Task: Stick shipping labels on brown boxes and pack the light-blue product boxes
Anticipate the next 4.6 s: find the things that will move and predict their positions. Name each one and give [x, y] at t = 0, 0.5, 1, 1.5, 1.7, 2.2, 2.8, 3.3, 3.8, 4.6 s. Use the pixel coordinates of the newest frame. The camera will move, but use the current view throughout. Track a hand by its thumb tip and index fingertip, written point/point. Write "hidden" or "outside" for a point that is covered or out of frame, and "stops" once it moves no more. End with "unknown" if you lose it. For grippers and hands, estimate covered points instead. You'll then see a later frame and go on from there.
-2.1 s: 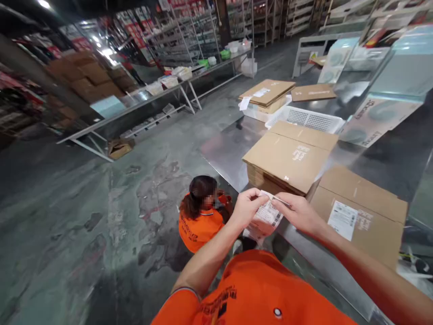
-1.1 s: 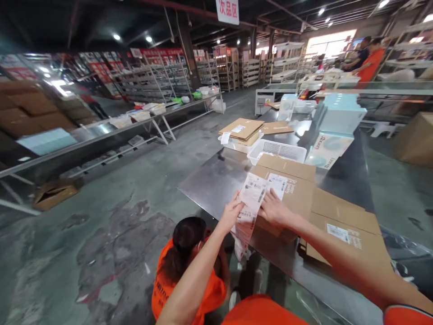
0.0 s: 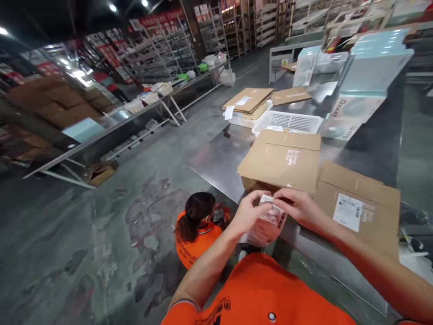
strip of shipping labels: [265, 223] [261, 216] [247, 179] [288, 218] [293, 223] [270, 208] [253, 199] [297, 231] [280, 238] [239, 196]
flat brown box: [281, 162] [281, 162] [281, 162] [352, 209] [353, 206] [353, 206] [353, 206] hidden hidden hidden
flat brown box: hidden hidden hidden [280, 162] [280, 162] [280, 162] [280, 162] [316, 185] [354, 209] [354, 209]
white shipping label: [271, 211] [276, 162] [279, 162] [347, 213] [346, 205] [346, 205] [346, 205] hidden hidden hidden
white shipping label: hidden hidden hidden hidden [291, 210] [279, 184] [281, 165] [304, 182] [341, 209] [341, 209]
white shipping label: hidden hidden hidden hidden hidden hidden hidden hidden [296, 224] [283, 161]
left hand: [272, 208]/[268, 198] [257, 215]/[253, 220] [249, 177]/[252, 179] [288, 221]/[286, 231] [290, 228]/[291, 233] [271, 199]/[267, 205] [256, 176]/[256, 180] [302, 246]/[305, 248] [274, 254]/[275, 229] [237, 198]/[238, 202]
right hand: [275, 202]/[275, 206] [277, 155]/[283, 148] [275, 173]/[277, 163] [370, 219]/[384, 211] [313, 200]/[306, 192] [281, 166]/[281, 167] [280, 177]/[282, 167] unknown

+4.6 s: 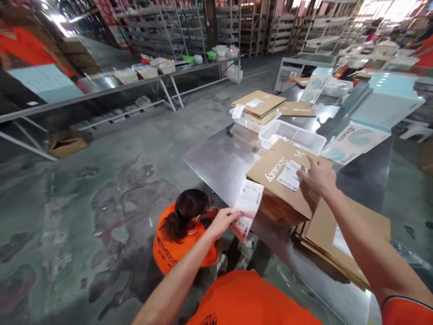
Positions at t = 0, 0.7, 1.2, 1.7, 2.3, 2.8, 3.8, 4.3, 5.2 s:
strip of shipping labels: [246, 208] [267, 192] [294, 257] [282, 265] [279, 238] [258, 220] [281, 213] [293, 223] [281, 207]
flat brown box: [288, 176] [290, 180] [351, 239] [355, 240] stops
flat brown box: hidden hidden [288, 179] [288, 179] [288, 179] [288, 179] [306, 185] [329, 198] outside
white shipping label: [291, 175] [287, 183] [358, 245] [361, 243] stops
white shipping label: hidden hidden hidden hidden [275, 229] [285, 178] [293, 187] [310, 189] [334, 220]
left hand: [244, 210]/[244, 214] [268, 196]/[265, 196] [293, 270]/[284, 270] [279, 261]/[269, 265] [284, 220]/[279, 222] [255, 222]/[251, 226] [278, 210]/[278, 205] [295, 214]/[289, 209] [280, 201]/[276, 201]
right hand: [297, 167]/[304, 157] [310, 198]/[311, 195] [375, 254]/[387, 245] [308, 260]/[297, 247] [288, 222]/[285, 227] [292, 169]/[298, 158] [327, 215]/[328, 206] [369, 228]/[364, 212] outside

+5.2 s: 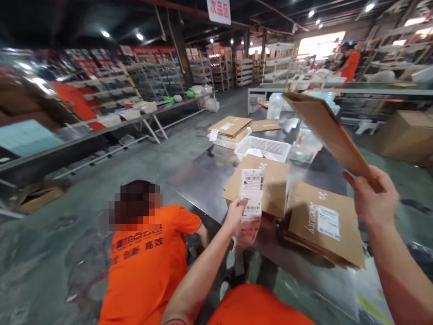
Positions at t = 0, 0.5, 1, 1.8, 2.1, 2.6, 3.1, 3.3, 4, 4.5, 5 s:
strip of shipping labels: [250, 203] [259, 216] [248, 234] [233, 208] [273, 217] [272, 230] [248, 219] [237, 219] [259, 210] [275, 227] [245, 222]
flat brown box: [332, 137] [327, 216] [327, 216] [327, 216] [327, 216] hidden hidden hidden hidden hidden hidden
flat brown box: [260, 184] [260, 184] [260, 184] [260, 184] [287, 186] [327, 219] [327, 219] [327, 219] [327, 219] hidden hidden
flat brown box: hidden hidden hidden hidden [259, 180] [259, 180] [259, 180] [259, 180] [274, 192] [327, 220] [327, 220]
white shipping label: [300, 206] [315, 220] [315, 220] [315, 220] hidden hidden hidden hidden hidden hidden hidden
white shipping label: hidden hidden [250, 217] [256, 186] [288, 195] [325, 222] [325, 222] [325, 222] [325, 222] hidden hidden
white shipping label: hidden hidden hidden hidden hidden [268, 214] [254, 205] [256, 184] [273, 195] [322, 220] [322, 220]
left hand: [246, 197]/[246, 199] [257, 219]/[257, 221] [249, 204]/[242, 213] [232, 191]/[232, 196] [267, 213]/[269, 219] [271, 231]/[267, 234] [247, 201]/[240, 208] [235, 221]/[230, 228] [248, 214]/[254, 210] [274, 231]/[268, 241] [245, 200]/[239, 205]
right hand: [354, 178]/[358, 168] [321, 228]/[314, 213] [254, 207]/[253, 212] [242, 195]/[243, 185] [309, 199]/[319, 194] [287, 209]/[285, 203] [257, 184]/[257, 188] [258, 176]/[262, 169] [300, 199]/[304, 196] [295, 211]/[292, 196] [249, 199]/[250, 204]

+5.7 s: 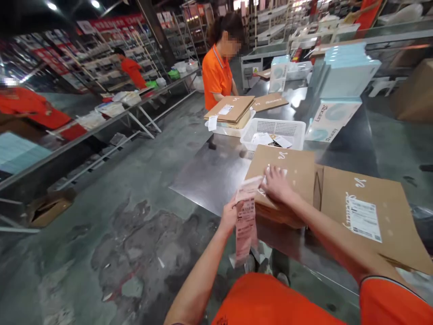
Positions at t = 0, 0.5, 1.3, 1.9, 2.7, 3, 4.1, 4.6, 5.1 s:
strip of shipping labels: [246, 221] [300, 237] [278, 232] [244, 214] [307, 241] [305, 250] [251, 209] [300, 231] [261, 217]
flat brown box: [283, 179] [311, 191] [366, 213] [366, 213] hidden hidden hidden hidden hidden
flat brown box: hidden [283, 178] [283, 178] [283, 178] [348, 208] [366, 217] stops
flat brown box: hidden hidden hidden hidden [283, 183] [283, 183] [283, 183] [294, 183] [308, 182]
white shipping label: [272, 181] [299, 190] [357, 211] [357, 211] hidden hidden hidden hidden hidden
white shipping label: hidden hidden [274, 217] [273, 183] [331, 206] [362, 218] stops
white shipping label: hidden hidden hidden hidden hidden [308, 232] [278, 181] [290, 184] [307, 187]
left hand: [244, 203]/[246, 200] [301, 236]/[301, 239] [279, 212]/[270, 222] [240, 210]/[241, 215] [301, 239]/[304, 238] [301, 246]/[297, 236] [251, 202]/[253, 199] [300, 233]/[300, 235] [265, 209]/[261, 209]

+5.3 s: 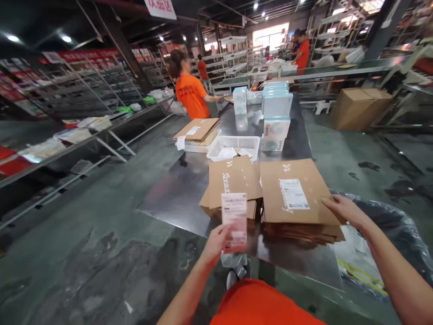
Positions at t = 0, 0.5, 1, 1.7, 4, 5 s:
strip of shipping labels: [234, 222] [236, 233] [243, 237] [223, 202] [249, 242] hidden
flat brown box: [233, 181] [233, 181] [233, 181] [248, 178] hidden hidden
white shipping label: hidden [237, 219] [230, 180] [249, 183] hidden hidden
white shipping label: hidden hidden hidden hidden [250, 220] [234, 189]
left hand: [231, 223]/[235, 226] [238, 219]/[235, 212] [238, 231]/[241, 236] [223, 207]/[230, 207] [242, 231]/[247, 234] unknown
right hand: [318, 197]/[322, 200] [240, 210]/[244, 215] [231, 177]/[232, 169] [271, 179]/[276, 173] unknown

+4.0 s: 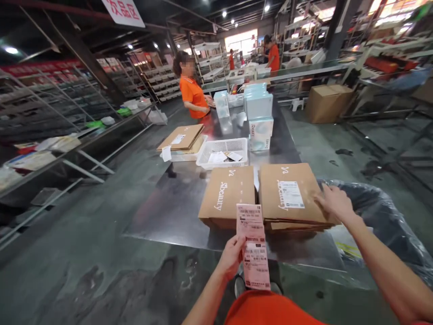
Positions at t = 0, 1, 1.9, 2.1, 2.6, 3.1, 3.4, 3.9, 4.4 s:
strip of shipping labels: [253, 246] hidden [229, 228] [245, 238] [230, 237] [214, 252] [201, 229] [204, 231] [221, 230]
flat brown box: [229, 192] [229, 192] [261, 184] [289, 192] [295, 188] stops
white shipping label: [250, 222] [228, 193] [254, 190] [283, 192] [288, 189] stops
white shipping label: hidden hidden [241, 219] [250, 222] [241, 238] [240, 195] [243, 191] [238, 196] [238, 196]

